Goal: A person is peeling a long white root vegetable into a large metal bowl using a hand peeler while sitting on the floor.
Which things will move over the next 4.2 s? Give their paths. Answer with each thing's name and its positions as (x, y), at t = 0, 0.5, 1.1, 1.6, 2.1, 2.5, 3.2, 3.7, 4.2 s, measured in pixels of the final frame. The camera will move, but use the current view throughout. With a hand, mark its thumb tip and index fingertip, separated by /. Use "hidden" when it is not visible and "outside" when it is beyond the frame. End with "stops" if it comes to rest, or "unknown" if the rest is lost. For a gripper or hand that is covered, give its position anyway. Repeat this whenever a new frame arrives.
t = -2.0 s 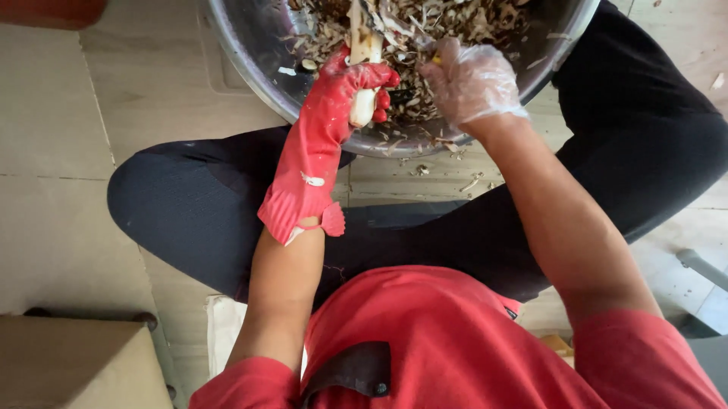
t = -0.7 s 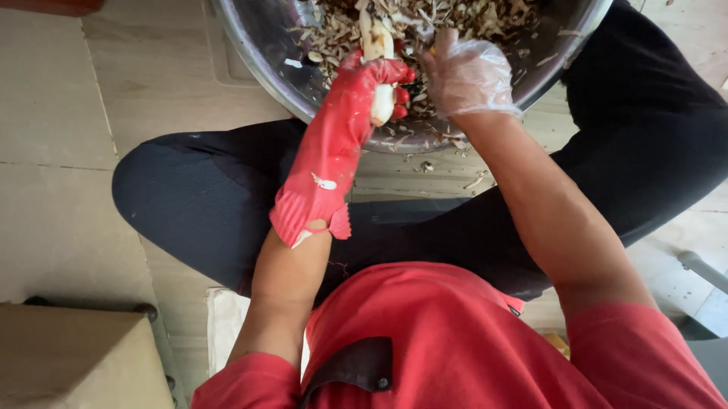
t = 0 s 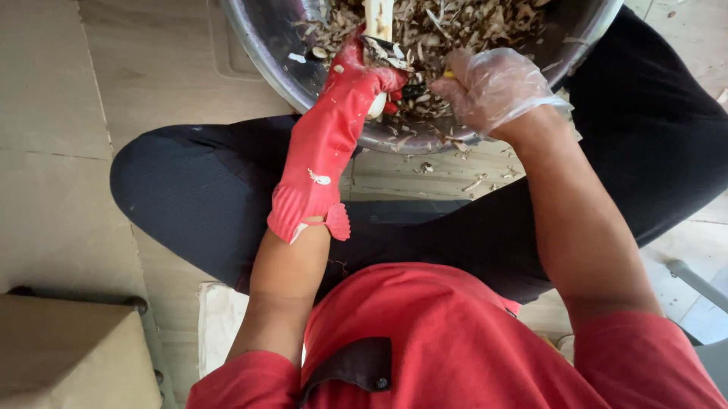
long white root vegetable: (379, 40) (396, 52) (387, 49) (392, 44) (369, 40) (369, 45) (374, 41) (375, 34) (383, 39)
yellow-handled metal peeler: (423, 67) (451, 12) (436, 30) (466, 0) (432, 35) (425, 50) (429, 26) (434, 12) hidden
left hand: (391, 82)/(379, 31) (408, 93)/(399, 40) (407, 80)/(390, 32) (405, 89)/(389, 30) (372, 35)/(393, 27) (370, 49)/(384, 52) (373, 38)/(403, 25) (370, 35)/(410, 10) (378, 48)/(413, 30)
right hand: (438, 85)/(464, 79) (456, 26)/(481, 15) (433, 48)/(463, 43) (484, 15)/(477, 18) (442, 51)/(456, 67) (434, 69)/(457, 76) (432, 32)/(462, 27) (438, 21)/outside (461, 5)/(449, 11)

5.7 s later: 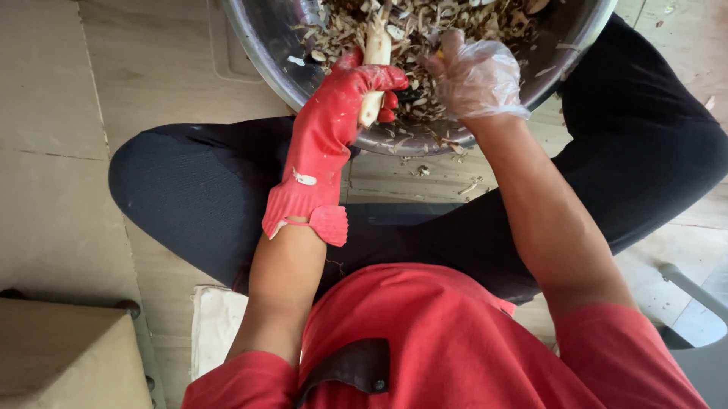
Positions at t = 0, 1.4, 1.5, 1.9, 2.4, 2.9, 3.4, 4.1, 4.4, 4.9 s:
long white root vegetable: (377, 58) (387, 60) (391, 57) (376, 54) (371, 53) (394, 57) (392, 58) (387, 52) (405, 58) (379, 61)
yellow-handled metal peeler: (425, 42) (428, 30) (432, 24) (422, 38) (418, 45) (466, 4) (445, 18) (445, 21) outside (439, 44)
left hand: (393, 78)/(392, 61) (400, 86)/(401, 77) (401, 88)/(403, 82) (385, 73)/(388, 57) (387, 78)/(391, 50) (395, 92)/(412, 82) (384, 90)/(404, 86) (408, 88)/(406, 47) (416, 103)/(423, 71) (400, 91)/(399, 74)
right hand: (427, 55)/(456, 50) (433, 43)/(453, 35) (442, 40)/(456, 34) (433, 54)/(453, 60) (422, 62)/(454, 58) (465, 15)/(471, 26) (451, 28)/(471, 29) (443, 35)/(466, 31) outside/(479, 21) (450, 70)/(477, 50)

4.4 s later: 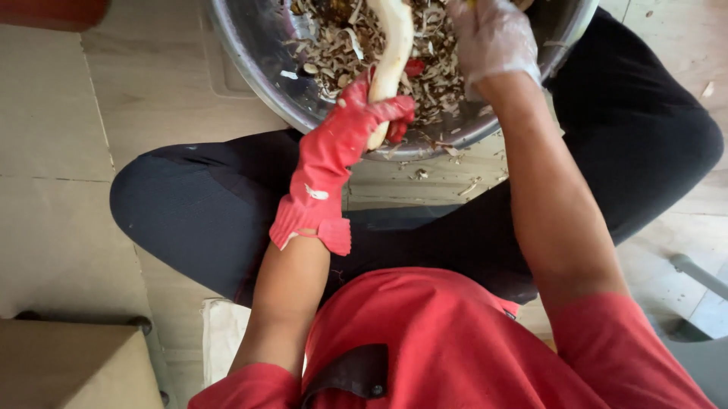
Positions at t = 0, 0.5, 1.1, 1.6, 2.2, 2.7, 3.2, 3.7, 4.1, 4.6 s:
long white root vegetable: (391, 67) (367, 70) (376, 71) (364, 65) (349, 55) (357, 58) (367, 67) (368, 63) (369, 62) (357, 53)
yellow-handled metal peeler: (466, 3) (424, 52) (485, 11) (409, 50) (390, 79) (400, 75) (431, 36) (416, 42) (412, 48) (441, 31)
left hand: (404, 109)/(410, 79) (388, 98)/(388, 83) (390, 107)/(396, 92) (377, 84)/(378, 54) (362, 86)/(352, 22) (371, 90)/(364, 38) (377, 103)/(373, 29) (374, 101)/(377, 42) (383, 99)/(378, 21) (380, 76)/(363, 16)
right hand: (455, 5)/(462, 28) (437, 75)/(462, 55) (474, 13)/(479, 35) (422, 69)/(441, 70) (403, 96)/(428, 96) (404, 66)/(439, 97) (436, 57)/(439, 53) (419, 55)/(450, 60) (410, 69)/(448, 74) (435, 42)/(448, 44)

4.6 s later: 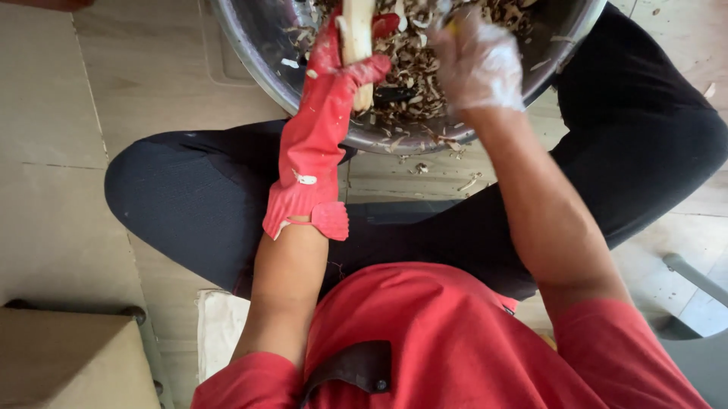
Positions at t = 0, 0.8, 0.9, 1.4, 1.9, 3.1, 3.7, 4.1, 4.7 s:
long white root vegetable: (357, 41) (311, 43) (315, 41) (318, 29) (324, 22) (299, 11) (303, 26) (317, 22) (350, 43)
yellow-handled metal peeler: (445, 17) (385, 61) (393, 51) (441, 9) (401, 38) (405, 35) (409, 32) (424, 19) (378, 71)
left hand: (381, 65)/(363, 1) (312, 25)/outside (314, 21)/outside (308, 16)/outside outside (354, 30)/(354, 28) (341, 32)/(343, 33) (326, 60)/outside (331, 24)/(362, 38)
right hand: (439, 29)/(452, 32) (382, 80)/(395, 76) (385, 68)/(400, 65) (434, 31)/(436, 33) (407, 55)/(412, 50) (416, 49)/(424, 40) (405, 50)/(426, 39) (421, 49)/(423, 31) (395, 55)/(427, 64)

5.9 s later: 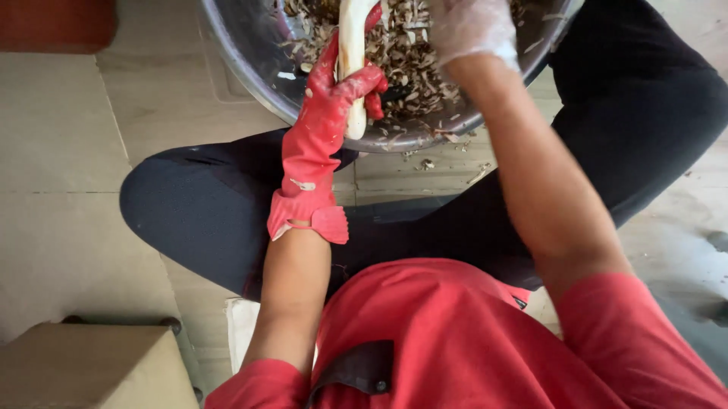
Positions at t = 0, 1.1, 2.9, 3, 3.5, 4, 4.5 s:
long white root vegetable: (353, 59) (340, 56) (350, 44) (357, 37) (357, 32) (365, 19) (372, 34)
yellow-handled metal peeler: hidden (393, 43) (390, 58) (373, 82) (360, 88) (365, 63) (385, 35)
left hand: (375, 76)/(371, 24) (318, 31)/(355, 42) (328, 11)/(353, 18) (337, 2)/(371, 2) (332, 19)/outside (326, 6)/outside (369, 29)/outside
right hand: (435, 3)/(444, 30) (395, 72)/(430, 74) (392, 82)/(400, 71) (375, 102)/(391, 89) (358, 122)/(377, 94) (364, 88)/(396, 64) (381, 61)/(415, 59)

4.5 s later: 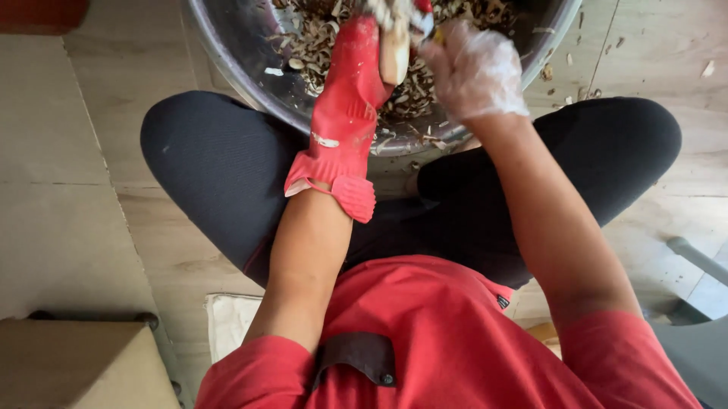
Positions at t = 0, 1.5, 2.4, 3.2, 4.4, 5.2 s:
long white root vegetable: (395, 31) (370, 30) (382, 40) (355, 39) (357, 25) (348, 28)
yellow-handled metal peeler: (423, 25) (395, 18) hidden (392, 37) (372, 57) (418, 7)
left hand: (393, 26)/outside (373, 60)/(370, 59) (367, 52)/(399, 43) (333, 27)/(365, 37) (363, 78)/(360, 46) (365, 61)/(344, 24)
right hand: (418, 49)/(446, 50) (411, 41)/(437, 40) outside/(442, 14) (397, 53)/(417, 55) (381, 67)/(417, 73) (410, 18)/(428, 21)

